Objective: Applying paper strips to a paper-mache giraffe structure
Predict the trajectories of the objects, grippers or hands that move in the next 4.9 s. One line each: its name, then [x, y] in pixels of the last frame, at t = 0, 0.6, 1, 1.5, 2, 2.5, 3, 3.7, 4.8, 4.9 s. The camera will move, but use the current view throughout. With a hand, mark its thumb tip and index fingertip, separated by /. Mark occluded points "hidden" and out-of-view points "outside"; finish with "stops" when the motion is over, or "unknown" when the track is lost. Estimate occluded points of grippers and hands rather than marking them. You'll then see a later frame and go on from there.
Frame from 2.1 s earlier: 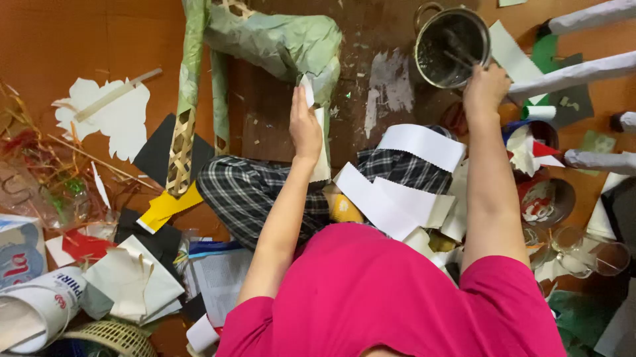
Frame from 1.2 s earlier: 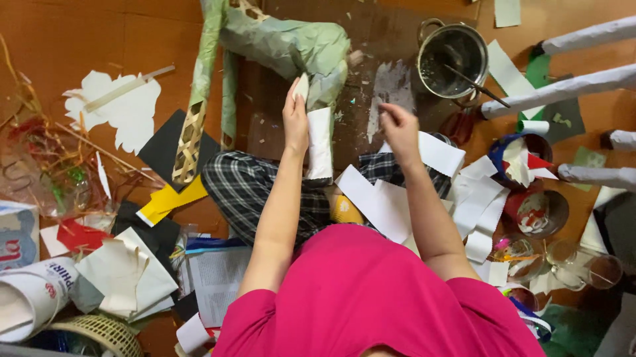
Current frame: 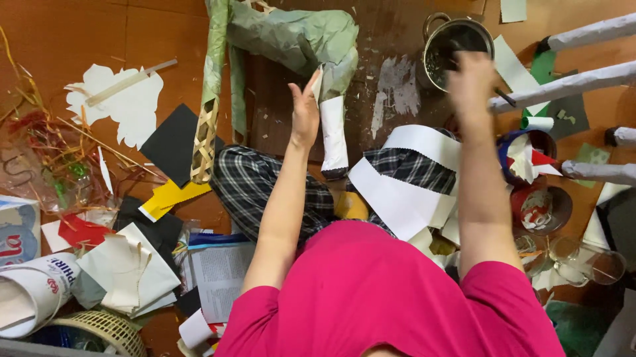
paper-mache giraffe with green body and woven frame: [288, 38] [288, 38] [288, 38] [288, 29] [286, 36] [277, 15] outside stops
glue brush stick: [457, 52] [472, 65] stops
white paper strip with pointed end: [316, 84] [328, 83] [327, 83] [328, 81] outside stops
left hand: [290, 86]/[323, 68] [289, 67]/[313, 52] [291, 82]/[301, 67] [341, 116]/[321, 105] [328, 129]/[301, 108] [186, 151]/[172, 139] [255, 147]/[238, 137] [281, 168]/[283, 155] [290, 169]/[284, 171] [291, 168]/[286, 171]
right hand: [452, 74]/[458, 54] [322, 95]/[334, 94] [330, 80]/[336, 79] [329, 73]/[345, 79] [347, 71]/[360, 67] [330, 141]/[335, 122] [372, 168]/[383, 150] [441, 196]/[448, 191] [548, 132]/[547, 132] [532, 125]/[535, 137]

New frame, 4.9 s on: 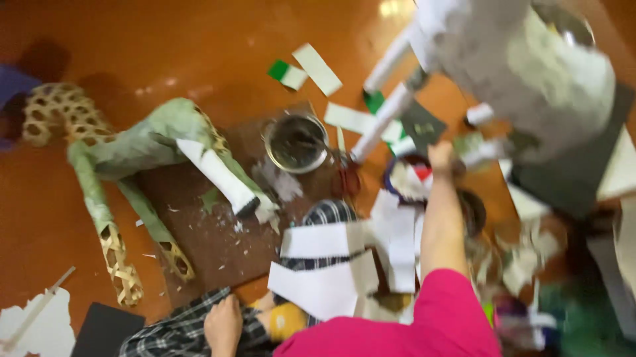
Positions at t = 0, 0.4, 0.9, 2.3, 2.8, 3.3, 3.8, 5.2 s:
black paper sheet: [421, 124] [441, 121] [354, 181] [276, 303] [249, 285] [187, 250] [230, 264] [266, 282]
curled green and white paper strip: [402, 146] [402, 146] [402, 146] [402, 146] [357, 174] [443, 113] [419, 117] [419, 117]
left hand: [234, 301]/[231, 306] [247, 299]/[243, 294] [277, 265]/[279, 256] [273, 309]/[276, 292] [216, 299]/[213, 288] [157, 276]/[160, 258] [200, 287]/[206, 273] [236, 290]/[248, 282]
right hand: [427, 142]/[438, 148] [453, 128]/[457, 134] [358, 205]/[355, 195] [279, 253]/[277, 247] [386, 185]/[374, 182] [450, 115]/[454, 105] [432, 137]/[442, 129] [279, 265]/[278, 255]

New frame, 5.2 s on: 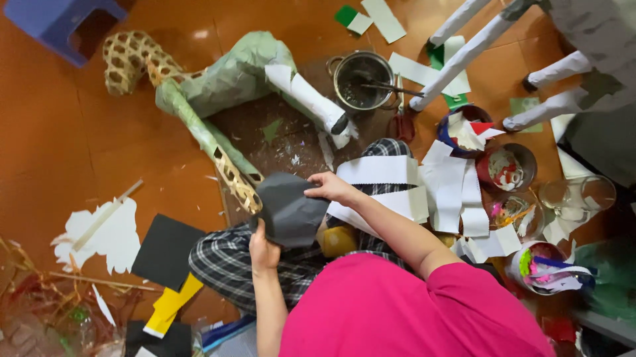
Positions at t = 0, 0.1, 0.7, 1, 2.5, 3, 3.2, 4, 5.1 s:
paper-mache giraffe with green body and woven frame: [224, 81] [224, 81] [224, 81] [202, 171] [244, 104] [236, 124] [215, 176] [225, 179] [247, 104]
black paper sheet: [291, 208] [288, 210] [269, 225] [243, 224] [271, 217] [281, 223] [276, 223] [275, 215] [267, 217]
left hand: [259, 215]/[269, 210] [255, 219]/[269, 209] [248, 233]/[261, 223] [246, 235]/[262, 222] [250, 191]/[245, 193] [270, 197]/[243, 197] [267, 204]/[244, 202] [272, 200]/[263, 203] [265, 189]/[262, 189]
right hand: [303, 196]/[302, 187] [300, 196]/[301, 191] [302, 237]/[281, 217] [268, 217]/[264, 213] [258, 205]/[257, 200] [270, 206]/[266, 203] [304, 206]/[293, 205] [274, 222]/[278, 213] [268, 203]/[265, 203]

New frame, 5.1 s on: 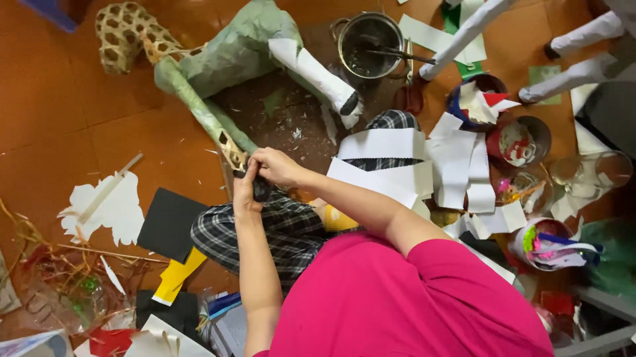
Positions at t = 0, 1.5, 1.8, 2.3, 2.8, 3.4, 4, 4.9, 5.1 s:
paper-mache giraffe with green body and woven frame: [221, 61] [218, 104] [214, 90] [220, 55] [210, 36] [220, 25] [222, 36] [226, 31] [224, 30]
black paper sheet: [258, 186] [254, 199] [257, 198] [256, 187] [259, 182] [264, 177] [268, 171] [264, 140] [273, 188]
long white paper strip with zigzag edge: [378, 185] [378, 185] [374, 201] [374, 198] [422, 49] [411, 93] [421, 78] [310, 127] [309, 121]
left hand: [254, 156]/[251, 155] [246, 174]/[246, 169] [249, 169]/[249, 178] [250, 155]/[249, 164] [253, 157]/[239, 147] [263, 148]/[233, 143] [250, 138]/[246, 144] [221, 156]/[234, 153] [220, 177]/[240, 162]
right hand: [258, 172]/[255, 172] [356, 162]/[351, 157] [347, 200]/[356, 185] [356, 180]/[351, 178] [426, 17]/[429, 13] [342, 47]/[342, 47] [335, 54]/[329, 22] [267, 162]/[247, 159] [266, 166]/[248, 160]

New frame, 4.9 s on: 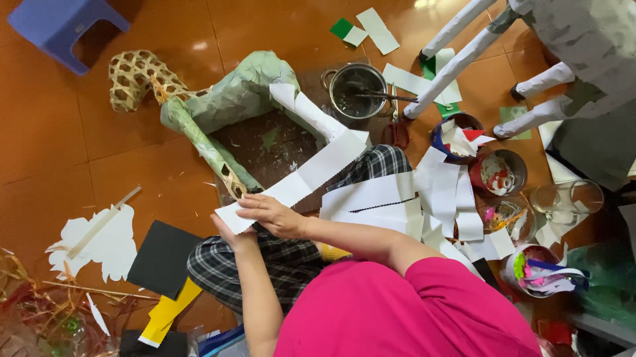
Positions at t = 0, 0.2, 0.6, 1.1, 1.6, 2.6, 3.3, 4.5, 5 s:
paper-mache giraffe with green body and woven frame: [227, 101] [225, 101] [225, 101] [225, 101] [225, 101] [216, 181] [210, 180] [226, 134] [237, 127]
black paper sheet: [254, 193] [262, 267] stops
long white paper strip with zigzag edge: [298, 183] [297, 179] [297, 185] [289, 184] [288, 189] [302, 188] [282, 202] [271, 185] [260, 216]
left hand: [212, 208]/[224, 205] [210, 230]/[230, 215] [243, 218]/[239, 219] [236, 228]/[242, 224] [244, 223]/[231, 224] [252, 220]/[259, 214] [245, 231]/[206, 236] [270, 218]/[245, 214] [263, 221]/[234, 220]
right hand: [256, 215]/[237, 213] [255, 219]/[238, 213] [276, 227]/[293, 233] [278, 204]/[287, 209] [265, 213]/[285, 219] [251, 218]/[258, 194] [238, 220]/[243, 210] [269, 211]/[270, 213] [244, 219]/[247, 216]

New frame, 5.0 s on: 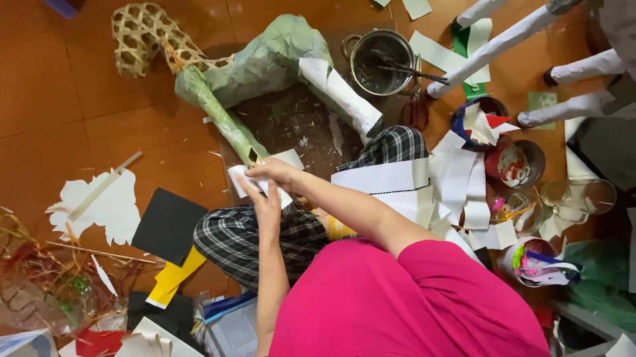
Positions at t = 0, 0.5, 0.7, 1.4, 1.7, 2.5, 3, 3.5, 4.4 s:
paper-mache giraffe with green body and woven frame: [248, 71] [251, 79] [254, 87] [253, 91] [252, 92] [262, 85] [248, 89] [245, 94] [247, 87]
long white paper strip with zigzag edge: [266, 174] [227, 137] [241, 139] [281, 147] [278, 154] [240, 119] [246, 160] [245, 155] [199, 152]
left hand: [269, 179]/[238, 175] [263, 138]/[234, 116] [254, 162]/[227, 151] [273, 175]/[243, 171] [273, 185]/[247, 172] [251, 147]/[216, 129] [259, 166]/[233, 163] [256, 167]/[232, 165] [196, 149]/[154, 137]
right hand: [247, 174]/[250, 172] [271, 159]/[266, 164] [264, 157]/[264, 164] [290, 155]/[297, 169] [233, 175]/[248, 166] [252, 153]/[247, 157] [262, 160]/[264, 173] [271, 152]/[277, 157] [223, 173]/[224, 136]

